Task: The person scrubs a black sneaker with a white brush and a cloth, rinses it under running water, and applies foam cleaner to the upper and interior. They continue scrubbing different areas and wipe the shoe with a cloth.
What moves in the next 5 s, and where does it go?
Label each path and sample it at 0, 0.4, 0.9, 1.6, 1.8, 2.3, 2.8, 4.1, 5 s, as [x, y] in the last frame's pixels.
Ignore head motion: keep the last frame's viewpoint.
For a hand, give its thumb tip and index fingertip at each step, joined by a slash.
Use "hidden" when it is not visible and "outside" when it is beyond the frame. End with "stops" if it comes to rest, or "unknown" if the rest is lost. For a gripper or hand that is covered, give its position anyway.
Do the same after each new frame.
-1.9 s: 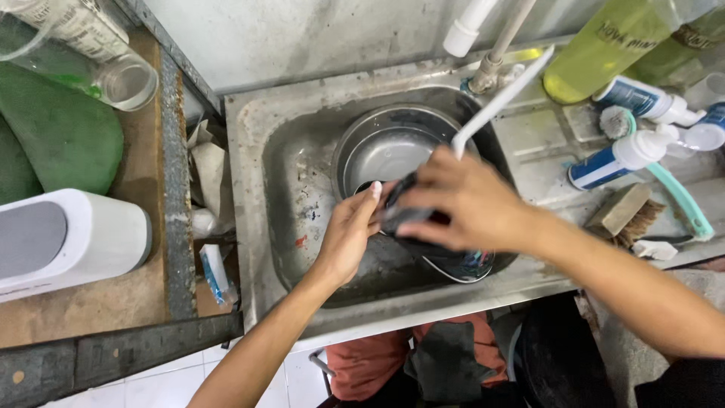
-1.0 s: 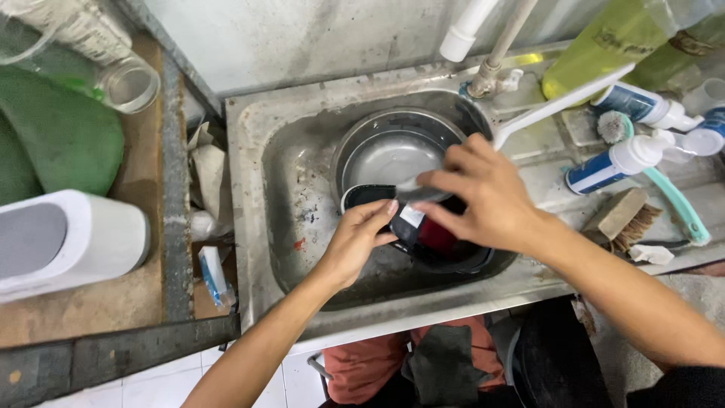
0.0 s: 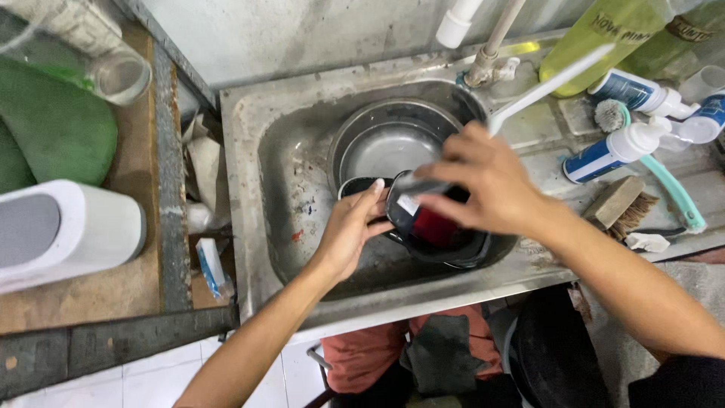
black sneaker with teal pattern: [425, 223] [408, 213] [409, 221] [407, 221] [410, 233] [416, 235] [407, 235] [400, 248] [417, 284]
white long-handled brush: [498, 118] [475, 159] [499, 140] [477, 145] [481, 135] [456, 131] [448, 132] [429, 233] [429, 233]
dark gray cloth: [444, 354] [444, 354] [444, 354] [444, 354] [444, 354] [444, 354] [444, 354] [436, 380] [399, 235]
left hand: [382, 187]/[401, 194] [381, 190]/[383, 200] [368, 187]/[376, 195] [382, 195]/[386, 201] [379, 196]/[384, 205] [381, 197]/[381, 212] [380, 196]/[380, 206] [354, 193]/[356, 205] [377, 209]/[376, 207]
right hand: [418, 205]/[417, 188] [411, 255]/[406, 243] [418, 237]/[418, 220] [411, 251]/[408, 233] [409, 237]/[408, 218] [399, 230]/[403, 214] [394, 237]/[398, 219] outside/[428, 387] [406, 277]/[358, 272]

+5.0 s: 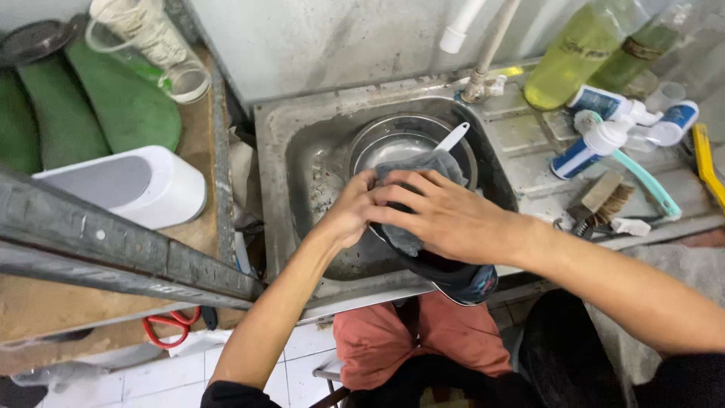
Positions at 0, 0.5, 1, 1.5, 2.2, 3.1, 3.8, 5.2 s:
black sneaker with teal pattern: [431, 255] [419, 244] [417, 248] [405, 206] [420, 246] [408, 245] [430, 265] [401, 251]
dark gray cloth: [417, 198] [406, 213] [403, 212] [437, 162] [498, 159] [528, 134] [481, 147] [490, 348]
left hand: [394, 190]/[393, 189] [403, 221]/[407, 179] [397, 201]/[399, 201] [398, 189]/[391, 201] [373, 237]/[410, 244] [370, 238]/[398, 232] [375, 261]/[419, 275] [354, 263]/[376, 253]
right hand: [423, 238]/[386, 224] [413, 210]/[376, 157] [417, 217]/[386, 154] [430, 182]/[415, 141] [485, 125]/[449, 112] [635, 149]/[518, 155] [485, 125]/[508, 160] [482, 317]/[492, 253]

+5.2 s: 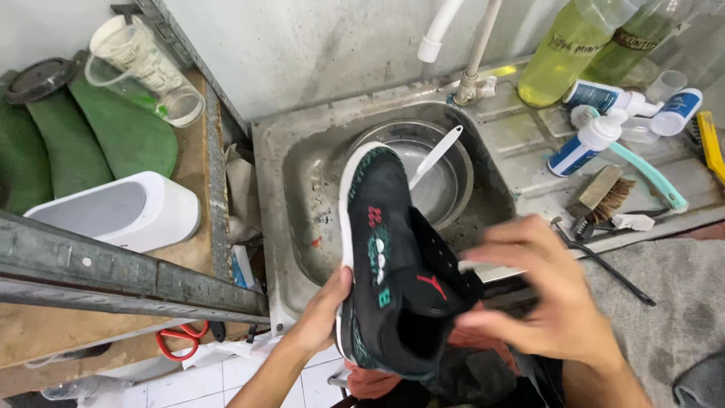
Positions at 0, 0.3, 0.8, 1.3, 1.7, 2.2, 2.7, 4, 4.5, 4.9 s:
black sneaker with teal pattern: [394, 261] [379, 263] [378, 263] [375, 240] [354, 200] [356, 181] [358, 152] [441, 170] [414, 174] [348, 219]
blue and white toothbrush: hidden hidden hidden hidden hidden hidden hidden outside outside [655, 215]
left hand: [347, 275]/[371, 263] [339, 269]/[386, 273] [339, 269]/[391, 278] [343, 262]/[351, 234] [349, 241]/[317, 202] [385, 266]/[318, 182] [331, 200]/[332, 145] [395, 202]/[419, 145] [392, 205]/[383, 160] [338, 245]/[315, 200]
right hand: [463, 327]/[470, 262] [417, 333]/[398, 303] [421, 357]/[396, 288] [436, 264]/[419, 244] [418, 229]/[405, 227] [428, 241]/[362, 230] [594, 124]/[659, 124] [657, 149]/[672, 145] [634, 228]/[642, 224] [670, 237]/[664, 229]

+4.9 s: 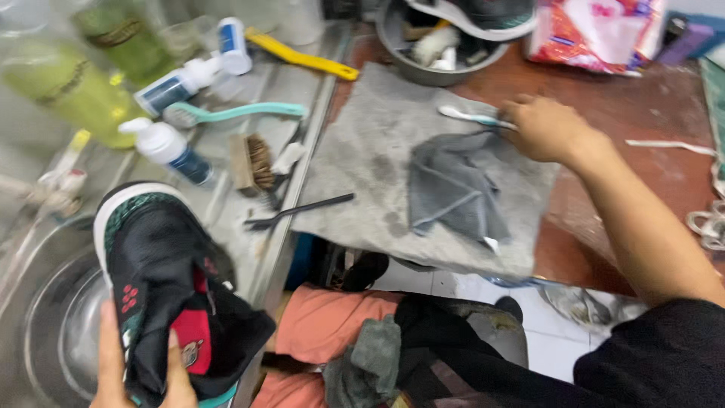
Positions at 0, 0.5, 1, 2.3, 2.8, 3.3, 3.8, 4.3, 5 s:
black sneaker with teal pattern: [170, 300] [267, 239] [296, 182] [269, 178] [314, 194] [350, 214] [363, 217] [371, 220] [377, 225]
blue and white toothbrush: [485, 119] [419, 163] [348, 230] [332, 240] [364, 225] [371, 227] [384, 226] [391, 232] [391, 246]
left hand: [171, 336]/[107, 308] [247, 298]/[219, 244] [281, 235]/[254, 177] [258, 229]/[210, 180] [280, 253]/[271, 189] [316, 261]/[323, 208] [328, 258]/[347, 206] [342, 248]/[360, 205] [351, 255]/[365, 212]
right hand: [504, 133]/[500, 127] [462, 181]/[446, 163] [413, 254]/[365, 226] [382, 257]/[342, 221] [400, 185]/[381, 194] [388, 199]/[381, 202] [390, 221]/[405, 205] [400, 224]/[407, 216] [391, 247]/[408, 230]

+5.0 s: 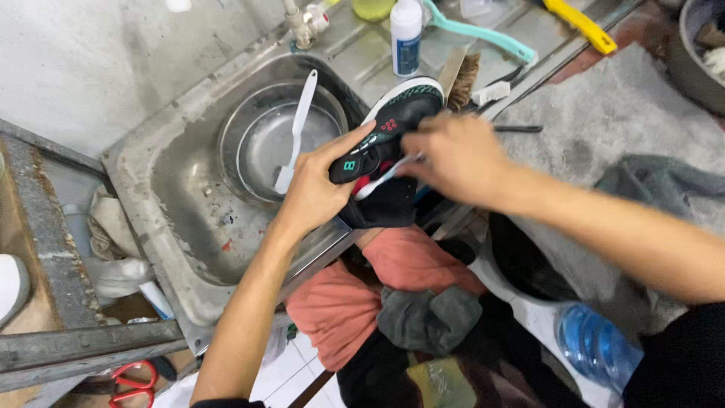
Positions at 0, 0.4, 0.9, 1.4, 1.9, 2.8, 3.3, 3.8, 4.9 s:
black sneaker with teal pattern: [387, 147] [389, 149] [394, 145] [387, 148] [337, 130] [291, 126] [295, 127] [244, 152] [226, 132]
dark gray cloth: [429, 318] [429, 318] [429, 318] [429, 318] [429, 318] [357, 227] [350, 230] [380, 307] [380, 307]
blue and white toothbrush: [399, 167] [403, 163] [416, 162] [462, 133] [552, 119] stops
left hand: [361, 178]/[376, 130] [364, 179]/[379, 131] [366, 180]/[386, 132] [352, 189]/[372, 131] [302, 179]/[313, 119] [287, 196]/[274, 133] [283, 199]/[274, 145] [223, 217]/[206, 160] [202, 182]/[213, 145]
right hand: [401, 177]/[419, 161] [406, 172]/[423, 155] [407, 176]/[428, 159] [465, 145]/[490, 136] [465, 245]/[477, 218] [338, 171]/[338, 173] [331, 170]/[331, 174] [404, 253]/[385, 230] [269, 314]/[259, 247]

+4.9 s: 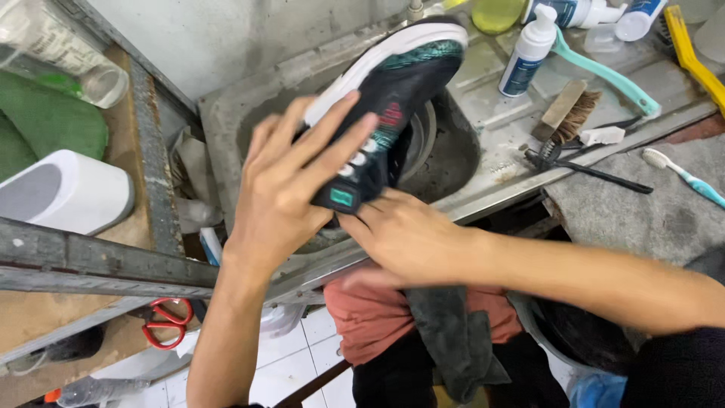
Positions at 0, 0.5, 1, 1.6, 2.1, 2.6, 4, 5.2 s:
black sneaker with teal pattern: [379, 113] [309, 115] [293, 111] [321, 129] [299, 125] [295, 144] [261, 123] [308, 149]
white long-handled brush: [389, 116] [389, 116] [389, 116] [389, 116] [389, 116] [389, 116] [375, 122] [432, 159]
blue and white foam pump bottle: [528, 53] [528, 53] [522, 43] [382, 144] [458, 100] [551, 66] [516, 67] [516, 67]
left hand: [335, 153]/[369, 123] [265, 189]/[288, 114] [251, 173]/[271, 83] [287, 168]/[300, 91] [260, 205]/[276, 110] [251, 196]/[271, 133] [247, 184]/[250, 111] [303, 201]/[322, 144]
right hand: [343, 293]/[350, 227] [417, 187]/[420, 187] [517, 11]/outside [389, 168]/[347, 144] [442, 134]/[444, 64] [587, 1]/outside [400, 149]/[394, 114] [360, 191]/[374, 190]

